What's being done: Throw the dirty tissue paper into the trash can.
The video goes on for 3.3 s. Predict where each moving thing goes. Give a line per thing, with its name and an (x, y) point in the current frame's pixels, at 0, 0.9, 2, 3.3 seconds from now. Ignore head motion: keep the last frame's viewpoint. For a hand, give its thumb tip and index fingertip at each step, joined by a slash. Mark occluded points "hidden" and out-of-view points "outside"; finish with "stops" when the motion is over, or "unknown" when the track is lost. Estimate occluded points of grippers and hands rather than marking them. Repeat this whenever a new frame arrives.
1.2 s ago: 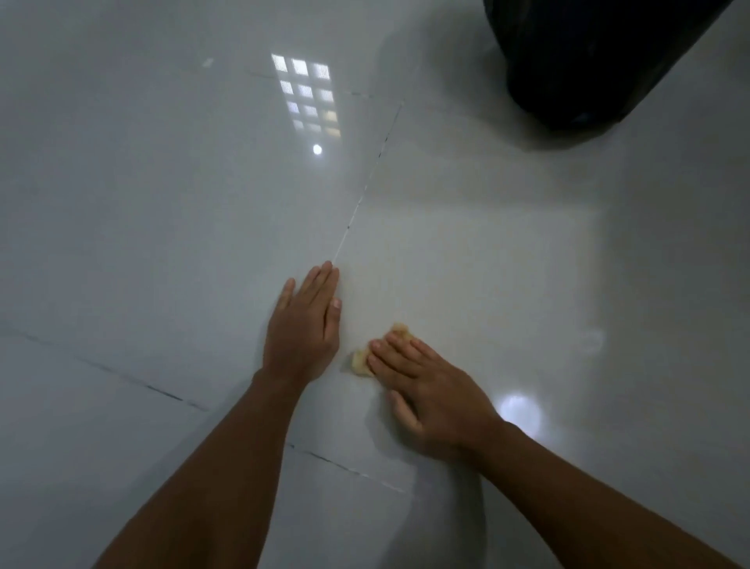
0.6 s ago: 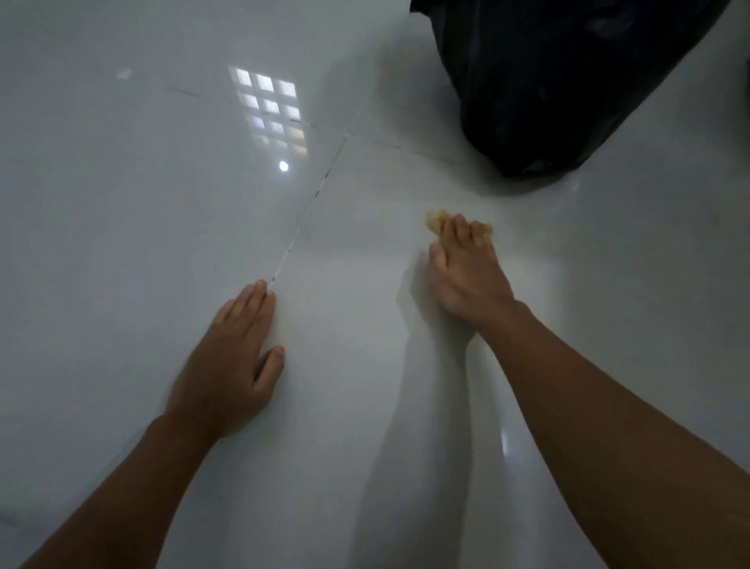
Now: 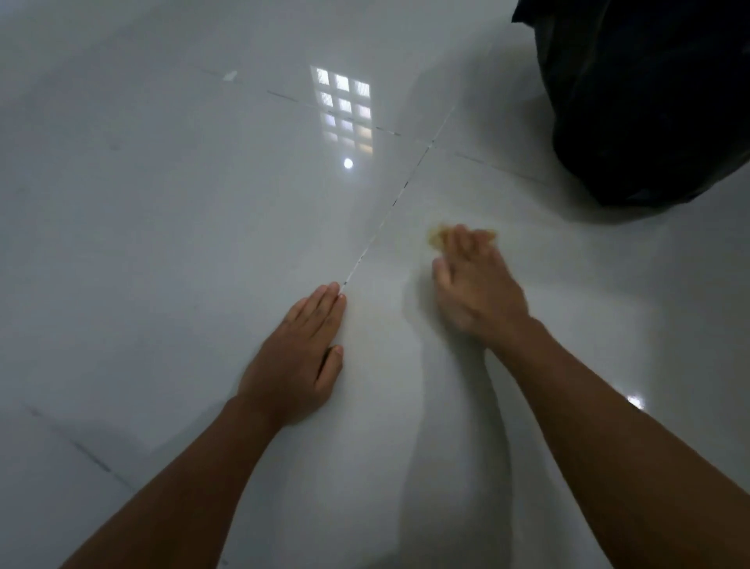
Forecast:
crumpled yellowish dirty tissue paper: (461, 237) (426, 195) (503, 397) (458, 543)
left hand: (338, 344)/(342, 296) (333, 344)/(346, 298) (350, 354)/(348, 311) (407, 370)/(368, 329)
right hand: (440, 262)/(454, 228) (413, 218)/(408, 193) (516, 430)/(527, 376) (472, 547)/(462, 542)

